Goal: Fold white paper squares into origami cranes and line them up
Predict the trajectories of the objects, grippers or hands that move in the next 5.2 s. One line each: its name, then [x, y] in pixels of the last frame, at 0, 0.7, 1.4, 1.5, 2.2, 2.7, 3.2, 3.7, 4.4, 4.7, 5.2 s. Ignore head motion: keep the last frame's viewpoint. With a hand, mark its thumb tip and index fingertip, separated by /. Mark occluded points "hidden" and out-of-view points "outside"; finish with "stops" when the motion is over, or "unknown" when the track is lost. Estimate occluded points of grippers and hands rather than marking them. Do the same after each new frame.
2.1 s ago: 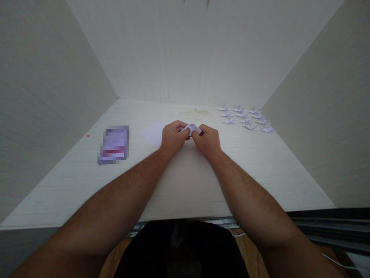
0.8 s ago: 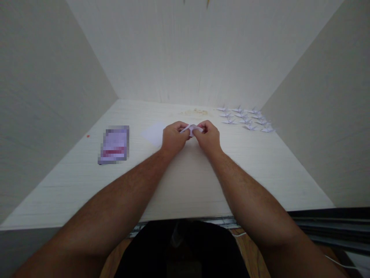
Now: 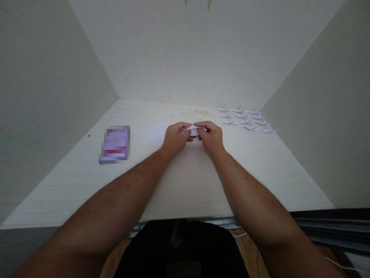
left hand: [192, 132]/[194, 128] [194, 132]/[195, 127] [193, 126]/[191, 128] [193, 127]/[191, 128] [192, 126]/[191, 127] [193, 127]/[193, 127] [189, 126]/[190, 128] [190, 127]/[191, 129] [191, 125]/[193, 123] [195, 129]/[193, 123] [194, 130]/[194, 126]
right hand: [199, 129]/[194, 125] [200, 129]/[195, 128] [199, 128]/[198, 125] [200, 128]/[198, 126] [202, 128]/[199, 124] [203, 128]/[199, 124] [199, 136]/[191, 134] [192, 135]/[190, 137] [196, 129]/[199, 130] [197, 128]/[201, 121] [196, 128]/[198, 125]

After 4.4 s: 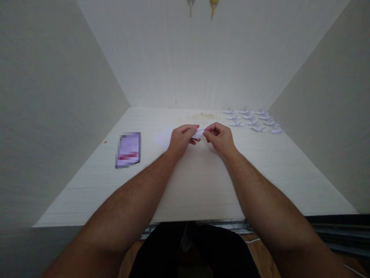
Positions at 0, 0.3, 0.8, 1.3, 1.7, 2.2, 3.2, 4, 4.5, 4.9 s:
left hand: [198, 128]/[199, 127] [202, 132]/[200, 126] [201, 133]/[200, 129] [200, 134]/[199, 125] [202, 134]/[198, 128] [202, 133]/[197, 132] stops
right hand: [203, 132]/[206, 133] [204, 131]/[208, 125] [203, 132]/[205, 128] [203, 132]/[205, 129] [202, 131]/[205, 132] [201, 131]/[204, 132] [202, 129]/[202, 128] [203, 129]/[205, 130] stops

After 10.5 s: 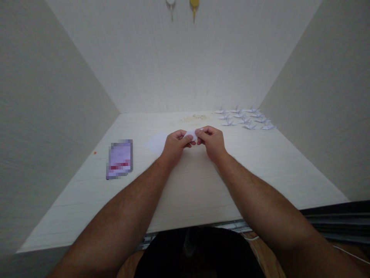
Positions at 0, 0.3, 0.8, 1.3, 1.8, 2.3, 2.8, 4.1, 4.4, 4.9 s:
right hand: [195, 130]/[199, 135] [197, 131]/[199, 132] [187, 135]/[196, 138] [193, 132]/[198, 138] [199, 130]/[201, 134] [190, 135]/[194, 135] [193, 135]/[196, 137] [193, 134]/[201, 138] [195, 132]/[202, 137] [196, 130]/[201, 129]

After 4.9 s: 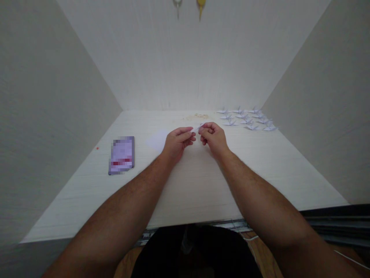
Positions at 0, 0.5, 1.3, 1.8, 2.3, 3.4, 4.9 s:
right hand: [198, 128]/[203, 128] [195, 133]/[202, 138] [195, 135]/[197, 129] [196, 137]/[196, 134] [196, 137]/[197, 136] [193, 136]/[197, 137] [194, 134]/[198, 137]

